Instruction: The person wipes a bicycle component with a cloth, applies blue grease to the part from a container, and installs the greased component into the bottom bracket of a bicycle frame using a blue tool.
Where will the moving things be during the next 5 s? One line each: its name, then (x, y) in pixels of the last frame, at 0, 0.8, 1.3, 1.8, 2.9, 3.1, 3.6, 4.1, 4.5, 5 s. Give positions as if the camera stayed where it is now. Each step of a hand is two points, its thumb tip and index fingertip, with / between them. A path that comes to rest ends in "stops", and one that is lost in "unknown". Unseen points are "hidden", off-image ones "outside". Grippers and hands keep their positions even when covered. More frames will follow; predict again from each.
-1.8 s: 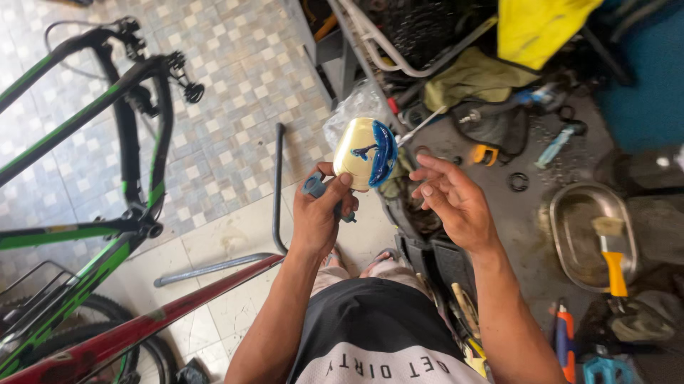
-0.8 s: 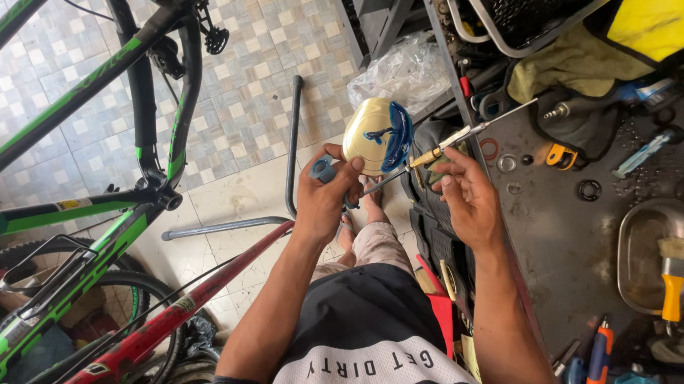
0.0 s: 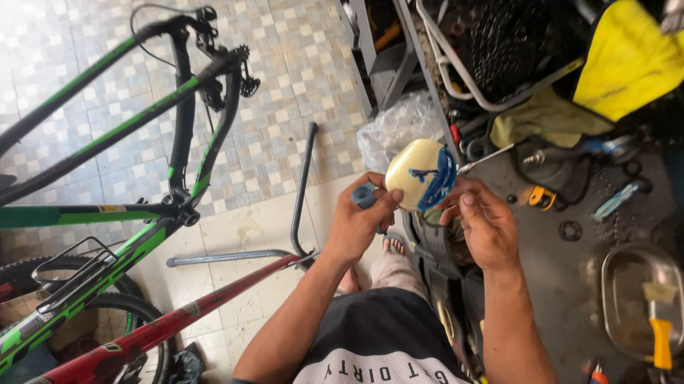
cream lid smeared with blue grease: (421, 175) (486, 178) (443, 191) (462, 194) (451, 210) (447, 209) (441, 205) (437, 196) (465, 188) (468, 187)
small blue-grey cylindrical part: (364, 196) (428, 216) (397, 221) (412, 224) (405, 244) (405, 243) (405, 243) (405, 239) (443, 237) (449, 235)
left hand: (399, 193)/(394, 194) (465, 204)/(454, 198) (426, 207)/(416, 222) (444, 208)/(433, 219) (434, 228)/(433, 232) (434, 226)/(430, 232) (432, 225)/(430, 231) (430, 220)/(422, 233) (458, 223)/(436, 222) (461, 238)/(442, 220)
right hand: (467, 194)/(449, 182) (512, 192)/(510, 177) (515, 192)/(513, 164) (532, 196)/(502, 178) (497, 242)/(487, 211) (491, 248)/(483, 214) (482, 256)/(472, 222) (484, 264)/(467, 241) (517, 295)/(504, 254) (495, 280)/(475, 249)

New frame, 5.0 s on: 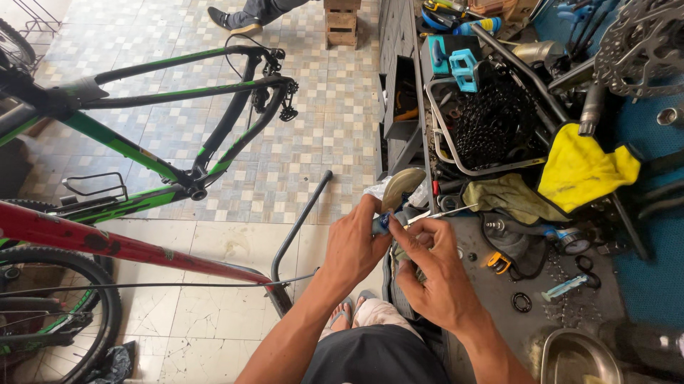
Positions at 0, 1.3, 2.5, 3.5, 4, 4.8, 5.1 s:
cream lid smeared with blue grease: (403, 187) (399, 197) (406, 220) (398, 202) (398, 195) (393, 193) (390, 192)
small blue-grey cylindrical part: (381, 224) (371, 226) (362, 216) (353, 206) stops
left hand: (390, 230)/(377, 208) (388, 228)/(373, 213) (387, 217)/(385, 221) (378, 204)/(375, 209) stops
right hand: (405, 266)/(389, 220) (428, 269)/(402, 255) (416, 280)/(410, 213) (473, 284)/(443, 218) (428, 275)/(431, 198) (404, 277)/(421, 205) (396, 280)/(414, 209)

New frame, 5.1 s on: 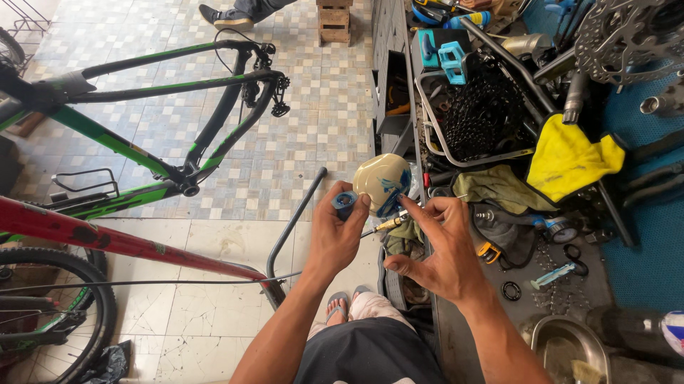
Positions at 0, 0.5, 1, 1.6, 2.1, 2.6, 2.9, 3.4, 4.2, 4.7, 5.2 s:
cream lid smeared with blue grease: (382, 185) (382, 181) (394, 177) (396, 183) (395, 186) (382, 182) (385, 185) (379, 179) (372, 171) stops
small blue-grey cylindrical part: (344, 203) (344, 202) (367, 209) (370, 216) (367, 211) (338, 194) (342, 193) (336, 192) (332, 192) stops
left hand: (367, 195)/(363, 204) (366, 193)/(360, 203) (378, 212)/(369, 196) (379, 220)/(370, 199) (377, 217)/(368, 197) (363, 188)/(357, 201) (367, 189)/(363, 200) (361, 186)/(356, 198) (355, 182)/(352, 193) stops
right hand: (387, 271)/(406, 202) (380, 277)/(388, 212) (429, 284)/(387, 209) (367, 280)/(379, 216) (398, 286)/(398, 230) (386, 243)/(411, 173) (388, 240)/(411, 174) (380, 257)/(404, 188) (372, 280)/(382, 214) (371, 258)/(399, 187) (363, 261)/(391, 194)

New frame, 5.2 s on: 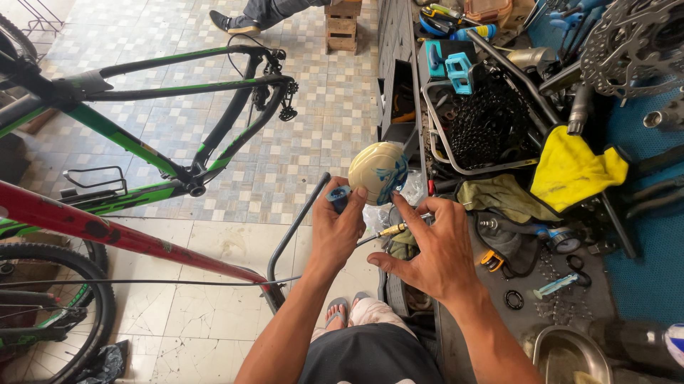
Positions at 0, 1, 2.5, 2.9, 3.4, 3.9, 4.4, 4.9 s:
cream lid smeared with blue grease: (377, 173) (406, 179) (391, 185) (403, 204) (405, 206) (406, 205) (412, 204) (416, 211)
small blue-grey cylindrical part: (339, 197) (372, 212) (348, 200) (360, 186) (366, 180) (369, 179) (373, 185) (373, 185)
left hand: (362, 188)/(362, 193) (381, 216)/(379, 195) (373, 193)/(366, 203) (381, 192)/(379, 203) (386, 192)/(379, 205) (389, 192)/(387, 202) (394, 191)/(387, 200) (397, 194)/(392, 205)
right hand: (369, 264)/(397, 199) (376, 295)/(381, 213) (402, 255)/(427, 197) (417, 254)/(408, 224) (417, 263)/(407, 235) (421, 265)/(416, 240) (427, 257)/(424, 211) (422, 262)/(418, 219)

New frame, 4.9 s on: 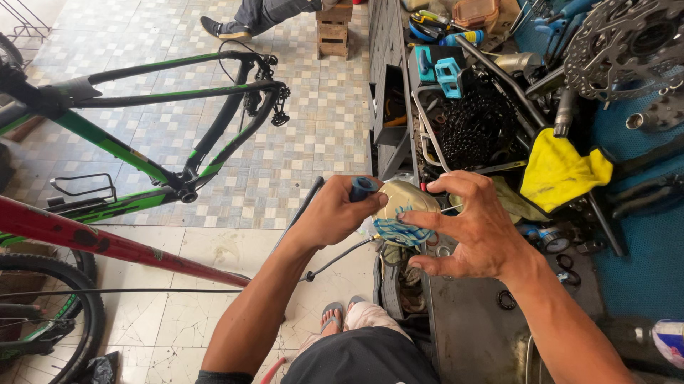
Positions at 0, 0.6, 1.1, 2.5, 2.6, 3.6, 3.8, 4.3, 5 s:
cream lid smeared with blue grease: (405, 213) (409, 211) (411, 212) (401, 179) (405, 183) (397, 173) (401, 173) (397, 169) (391, 168)
small blue-grey cylindrical part: (362, 188) (360, 184) (366, 193) (351, 162) (356, 164) (353, 171) (362, 184) (366, 192) (377, 197)
left hand: (386, 196)/(382, 207) (387, 192)/(386, 205) (390, 198)/(390, 200) (376, 167)/(378, 176) (384, 169)/(381, 183) (372, 170)/(370, 166) (375, 182)/(373, 168) (363, 195)/(370, 167) (365, 188)/(367, 177)
right hand: (411, 263)/(407, 220) (427, 281)/(423, 242) (442, 274)/(430, 217) (431, 261)/(425, 208) (414, 252)/(408, 194) (473, 249)/(440, 202) (420, 265)/(413, 186) (361, 270)/(372, 198) (375, 260)/(399, 202)

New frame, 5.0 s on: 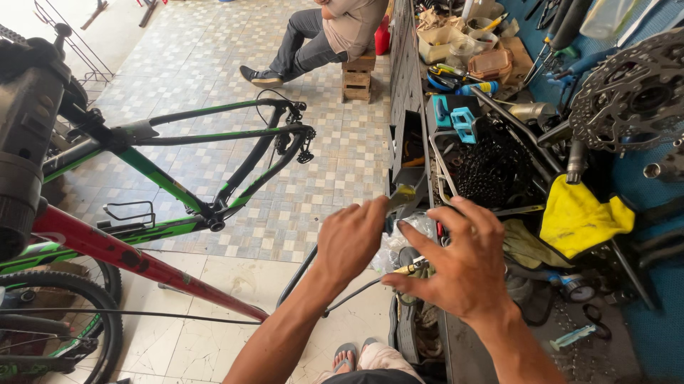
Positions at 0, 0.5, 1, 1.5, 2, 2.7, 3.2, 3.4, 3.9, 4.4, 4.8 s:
cream lid smeared with blue grease: (402, 198) (396, 205) (393, 198) (388, 199) (384, 198) (390, 199) (388, 196) (391, 197) (391, 193) (408, 200) (404, 199)
small blue-grey cylindrical part: (388, 225) (352, 204) (359, 217) (361, 224) (351, 221) (349, 216) (348, 213) (352, 212) (353, 214) (379, 233) (382, 233)
left hand: (377, 216)/(380, 207) (374, 203)/(378, 208) (380, 209)/(372, 221) (380, 216)/(371, 226) (371, 213)/(366, 225) (372, 207)/(371, 218) (370, 205)/(371, 212) (374, 204)/(376, 211) (373, 204)/(368, 208) (379, 227)/(379, 211) (376, 231)/(380, 210)
right hand: (385, 285)/(409, 230) (424, 286)/(439, 221) (390, 264)/(423, 212) (385, 263)/(403, 213) (387, 264)/(398, 221) (413, 242)/(396, 203) (418, 240)/(399, 201) (419, 240)/(392, 201) (415, 261)/(396, 230) (408, 270)/(380, 235) (414, 270)/(397, 240)

